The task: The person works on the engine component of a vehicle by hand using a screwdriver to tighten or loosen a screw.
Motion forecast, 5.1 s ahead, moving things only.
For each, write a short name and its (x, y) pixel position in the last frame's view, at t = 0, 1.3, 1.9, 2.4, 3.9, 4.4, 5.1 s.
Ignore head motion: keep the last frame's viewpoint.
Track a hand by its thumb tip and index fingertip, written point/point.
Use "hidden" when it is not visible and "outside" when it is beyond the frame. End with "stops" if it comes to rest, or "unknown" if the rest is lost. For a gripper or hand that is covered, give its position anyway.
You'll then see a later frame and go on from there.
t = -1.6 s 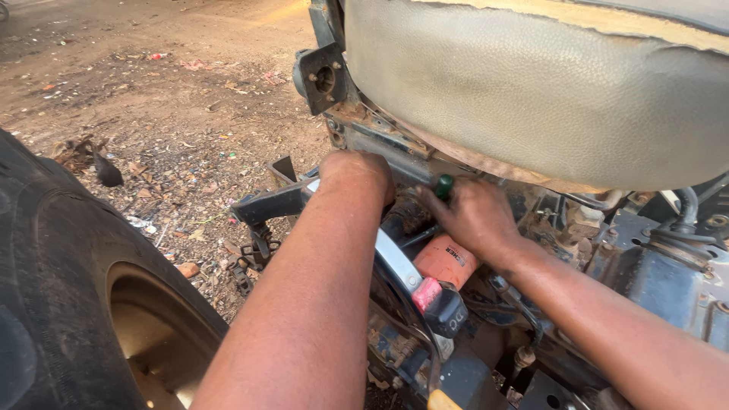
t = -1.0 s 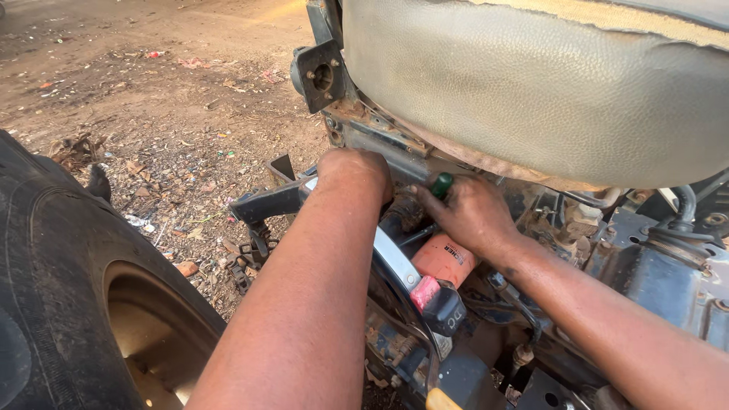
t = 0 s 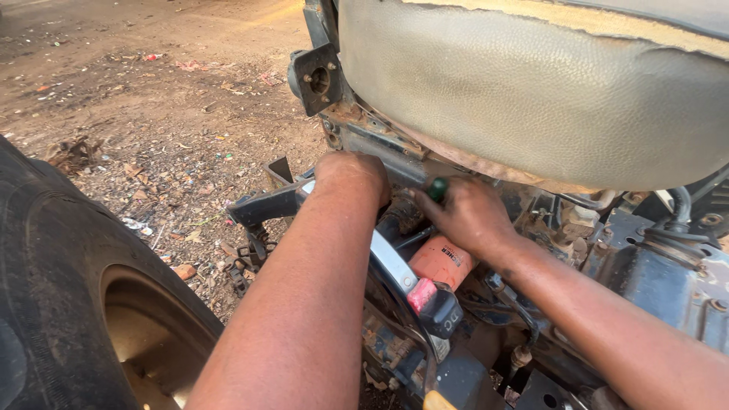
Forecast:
green-handled screwdriver: (436, 190) (442, 187) (447, 184) (450, 185) (421, 211) (440, 192) (439, 200)
right hand: (415, 197)/(434, 208) (418, 198)/(424, 196) (420, 191)/(429, 195) (420, 191)/(425, 197) (398, 217)/(404, 208) (416, 198)/(419, 205) (412, 203)/(413, 203)

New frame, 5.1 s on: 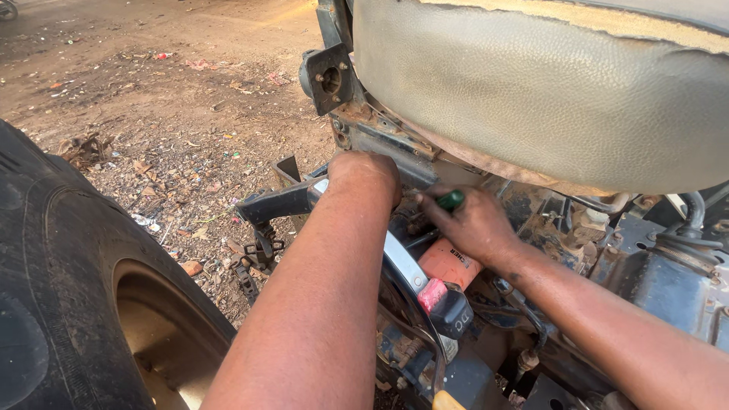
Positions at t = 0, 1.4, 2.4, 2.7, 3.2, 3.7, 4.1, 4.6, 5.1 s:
green-handled screwdriver: (449, 202) (449, 200) (458, 192) (458, 195) (458, 195) (461, 192) (463, 192) (462, 191) (456, 202)
right hand: (422, 203)/(422, 204) (424, 208)/(430, 211) (429, 196)/(432, 209) (429, 196)/(436, 214) (430, 199)/(440, 214) (433, 191)/(436, 202) (435, 190)/(436, 203) (433, 189)/(435, 203) (428, 214)/(435, 206)

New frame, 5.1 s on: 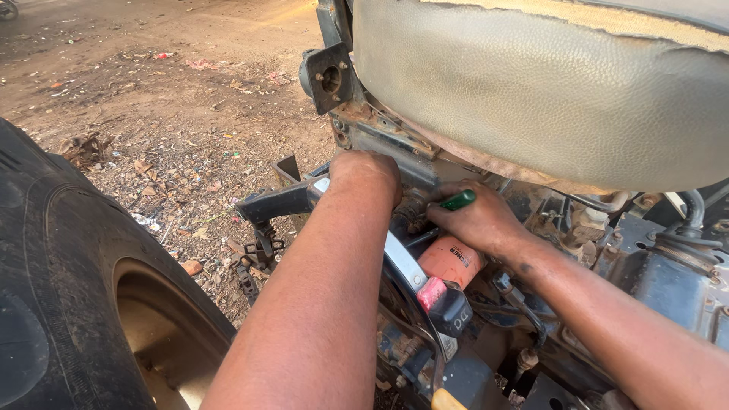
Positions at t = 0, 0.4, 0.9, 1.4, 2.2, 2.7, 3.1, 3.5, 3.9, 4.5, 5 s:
right hand: (428, 214)/(435, 206) (431, 210)/(438, 205) (429, 217)/(438, 213) (430, 218)/(437, 214) (428, 218)/(433, 206) (429, 221)/(442, 225) (427, 217)/(428, 209) (429, 212)/(434, 213) (428, 214)/(435, 212) (431, 214)/(436, 212) (428, 193)/(432, 204)

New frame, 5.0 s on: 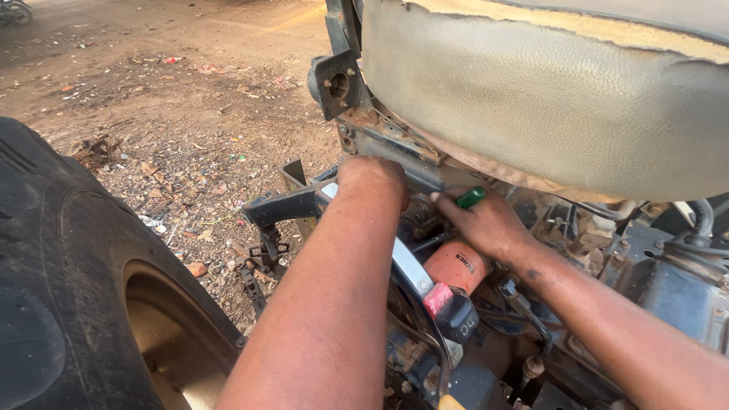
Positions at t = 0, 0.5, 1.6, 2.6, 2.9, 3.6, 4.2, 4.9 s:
green-handled screwdriver: (467, 199) (454, 206) (448, 212) (447, 215) (451, 210) (448, 214) (425, 213) (429, 217)
left hand: (394, 197)/(387, 182) (392, 197)/(385, 182) (394, 197)/(387, 181) (394, 196)/(388, 180) (393, 195)/(386, 179) (390, 197)/(384, 180) (396, 198)/(370, 161) (396, 188)/(373, 163)
right hand: (435, 200)/(439, 210) (432, 209)/(435, 196) (433, 220)/(432, 203) (431, 222)/(432, 203) (432, 213)/(433, 199) (430, 218)/(429, 204) (408, 213)/(412, 196) (414, 219)/(415, 206)

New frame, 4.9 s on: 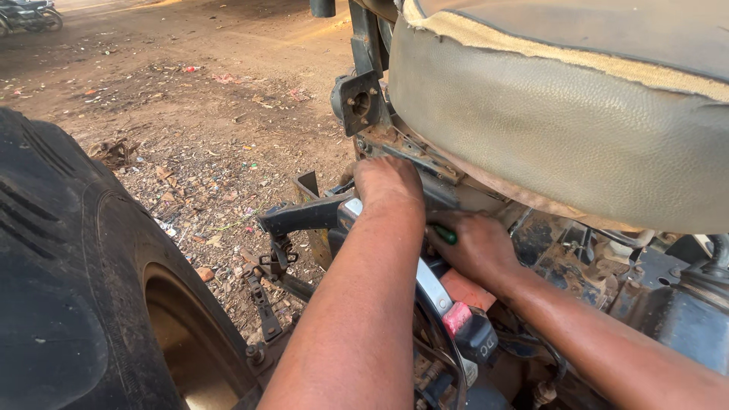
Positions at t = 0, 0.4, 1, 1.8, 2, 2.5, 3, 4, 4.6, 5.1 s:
green-handled screwdriver: (443, 233) (442, 230) (487, 259) hidden hidden hidden hidden (692, 334) (450, 221) (452, 216)
left hand: (412, 203)/(390, 177) (413, 210)/(389, 182) (404, 193)/(389, 181) (401, 186)/(390, 173) (397, 187)/(387, 172) (407, 195)/(394, 175) (405, 192)/(394, 172) (406, 198)/(392, 180) (402, 190)/(391, 185) (408, 195)/(393, 183)
right hand: (428, 234)/(429, 222) (425, 232)/(427, 219) (450, 268)/(445, 261) (580, 338)/(574, 322) (582, 339)/(576, 322) (584, 318)/(577, 300) (589, 317)/(581, 298) (609, 290)/(602, 270) (439, 232)/(441, 215) (440, 224)/(442, 211)

